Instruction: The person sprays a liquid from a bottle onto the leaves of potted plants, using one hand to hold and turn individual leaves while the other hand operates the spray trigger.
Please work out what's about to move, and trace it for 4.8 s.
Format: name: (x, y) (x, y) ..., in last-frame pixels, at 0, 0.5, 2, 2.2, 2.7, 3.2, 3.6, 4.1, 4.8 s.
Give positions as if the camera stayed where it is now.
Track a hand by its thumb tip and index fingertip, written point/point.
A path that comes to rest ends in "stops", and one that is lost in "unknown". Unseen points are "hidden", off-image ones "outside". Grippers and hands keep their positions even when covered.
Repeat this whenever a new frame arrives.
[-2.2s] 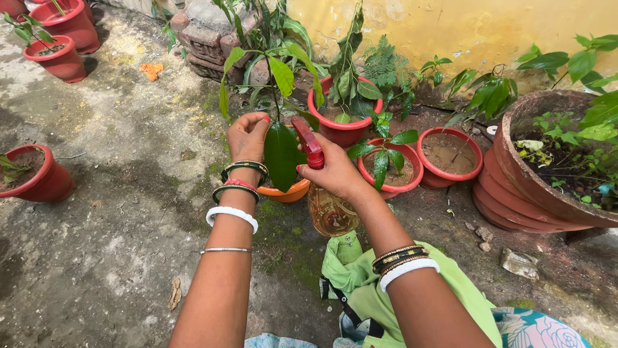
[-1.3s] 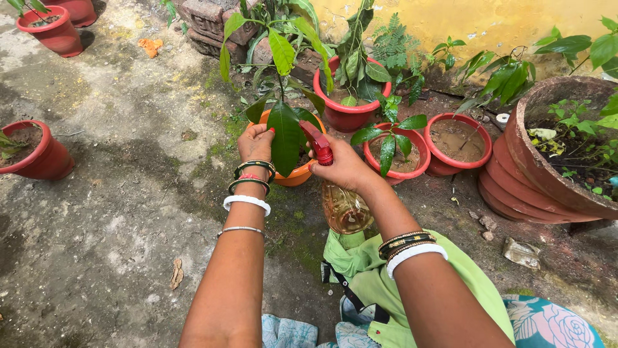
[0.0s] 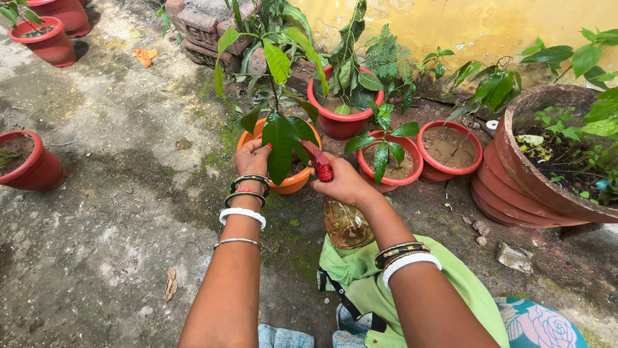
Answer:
clear amber spray bottle with red trigger: (342, 206) (346, 207) (340, 215) (341, 214) (340, 213) (335, 203) (337, 185) (337, 185) (341, 189)
left hand: (269, 146)/(268, 141) (259, 150)/(254, 150) (294, 142)/(294, 147) (292, 139)/(296, 136) (293, 141)/(297, 136) (293, 146)/(295, 155) (292, 105)/(297, 117) (277, 94)/(278, 98) (282, 98)/(288, 101)
right hand: (313, 187)/(311, 161) (322, 187)/(323, 166) (317, 191)/(322, 165) (319, 193)/(321, 172) (318, 190)/(320, 168) (314, 178)/(315, 156) (316, 156)/(321, 127) (315, 158)/(321, 128) (320, 161)/(324, 133)

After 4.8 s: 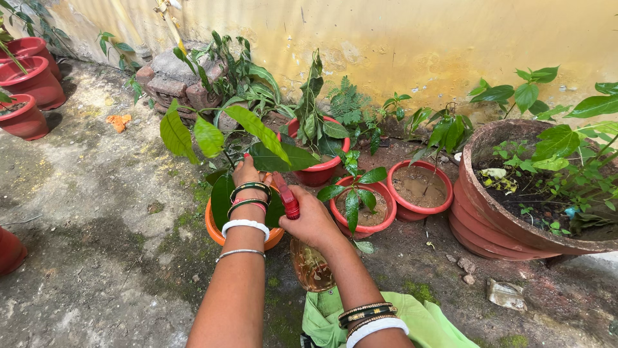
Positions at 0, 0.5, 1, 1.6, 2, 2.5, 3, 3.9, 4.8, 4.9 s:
clear amber spray bottle with red trigger: (307, 247) (311, 249) (312, 248) (313, 237) (315, 233) (291, 253) (292, 272) (285, 282) (295, 271) (298, 266)
left hand: (247, 155)/(254, 158) (242, 158)/(246, 158) (241, 163)/(245, 162) (240, 160)/(256, 166) (177, 112)/(184, 131) (188, 123)/(197, 114) (221, 148)/(219, 146) (193, 127)/(191, 126) (196, 129)/(199, 132) (200, 126)/(202, 134)
right hand: (282, 222)/(286, 191) (287, 223)/(289, 195) (290, 217)/(294, 196) (289, 206)/(293, 182) (283, 204)/(283, 175) (239, 225)/(239, 178) (234, 237)/(239, 196) (226, 244)/(237, 210) (240, 229)/(248, 193) (240, 220)/(245, 182)

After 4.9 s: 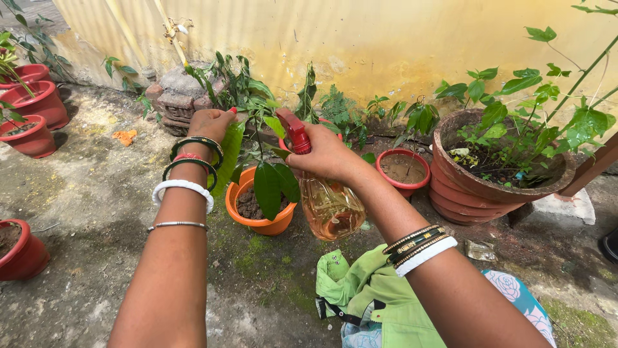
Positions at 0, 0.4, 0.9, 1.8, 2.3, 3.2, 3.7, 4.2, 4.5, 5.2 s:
clear amber spray bottle with red trigger: (326, 191) (339, 178) (344, 183) (341, 188) (347, 193) (305, 218) (305, 224) (311, 233) (313, 235) (323, 233)
left hand: (234, 113)/(233, 121) (266, 91)/(253, 99) (266, 97)/(262, 97) (263, 105)/(256, 101) (252, 107)/(246, 101) (251, 153)/(248, 149) (252, 171)/(248, 167) (252, 176)/(252, 172) (252, 182)/(253, 177) (271, 216)/(271, 221)
right hand: (286, 160)/(284, 138) (304, 148)/(297, 122) (305, 156)/(297, 120) (305, 159)/(303, 142) (317, 163)/(318, 148) (280, 196)/(280, 175) (282, 205)/(281, 188) (286, 214)/(282, 196) (289, 217)/(286, 200) (301, 214)/(301, 195)

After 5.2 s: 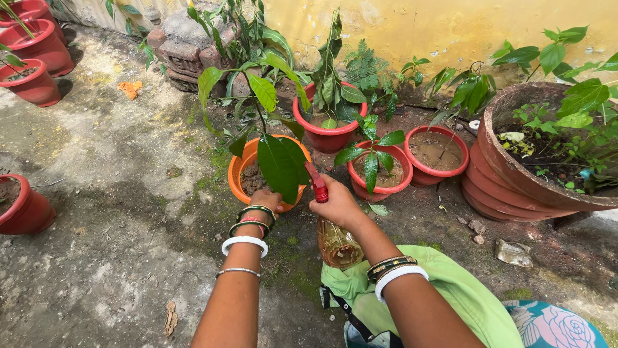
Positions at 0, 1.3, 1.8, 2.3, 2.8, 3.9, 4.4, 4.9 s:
clear amber spray bottle with red trigger: (335, 228) (335, 230) (372, 190) (384, 172) (360, 192) (367, 165) (367, 164) (372, 166)
left hand: (280, 195)/(280, 200) (279, 159)/(273, 165) (310, 143)/(295, 153) (318, 125)/(311, 132) (273, 119)/(273, 118) (252, 80)/(255, 75) (275, 82)/(259, 70) (266, 77)/(266, 76)
right hand: (312, 204)/(313, 180) (312, 207)/(313, 190) (353, 162)/(356, 139) (365, 143)/(368, 118) (330, 165)/(332, 124) (335, 141)/(330, 97) (336, 139)/(332, 93) (340, 140)/(332, 98)

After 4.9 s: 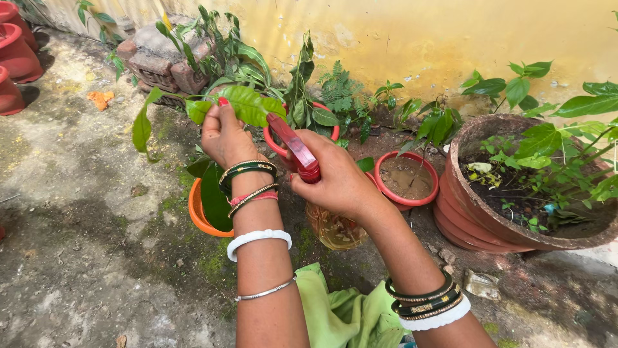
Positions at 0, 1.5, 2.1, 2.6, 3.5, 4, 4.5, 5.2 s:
clear amber spray bottle with red trigger: (328, 207) (327, 207) (295, 214) (300, 210) (325, 203) (336, 197) (338, 203) (328, 225)
left hand: (225, 103)/(226, 102) (153, 110)/(196, 134) (153, 119)/(155, 118) (171, 98)/(179, 103) (209, 100)/(213, 86) (213, 102)/(216, 90) (158, 123)/(171, 113) (235, 141)/(229, 131)
right hand: (294, 179)/(286, 134) (291, 180)/(286, 141) (251, 193)/(240, 152) (251, 187)/(239, 135) (281, 175)/(267, 130) (296, 168)/(295, 145) (303, 177)/(299, 147) (294, 205)/(290, 168)

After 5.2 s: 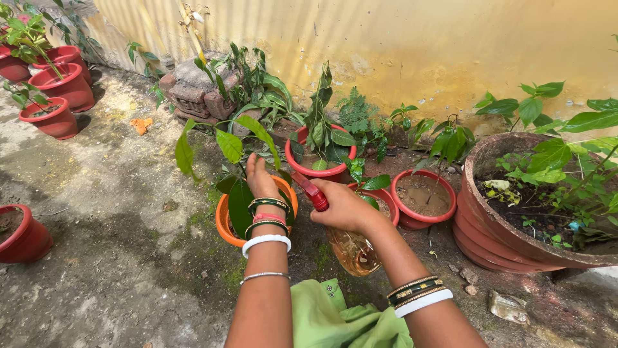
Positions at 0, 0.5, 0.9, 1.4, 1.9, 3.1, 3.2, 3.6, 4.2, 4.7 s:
clear amber spray bottle with red trigger: (345, 236) (329, 250) (343, 242) (341, 246) (353, 245) (360, 246) (360, 248) (358, 250) (341, 253) (347, 257)
left hand: (260, 159)/(254, 150) (245, 158)/(242, 155) (253, 163)/(254, 161) (256, 171)/(259, 166) (257, 174)/(261, 167) (256, 174)/(260, 168) (264, 174)/(267, 177) (269, 190)/(267, 201) (254, 184)/(264, 191) (252, 183)/(263, 191)
right hand: (313, 217)/(310, 183) (300, 225)/(293, 189) (314, 221)/(314, 196) (311, 223)/(311, 201) (322, 225)/(319, 208) (330, 226)/(332, 208) (330, 230)/(331, 210) (328, 232)/(328, 209) (309, 234)/(308, 221) (314, 238)/(314, 223)

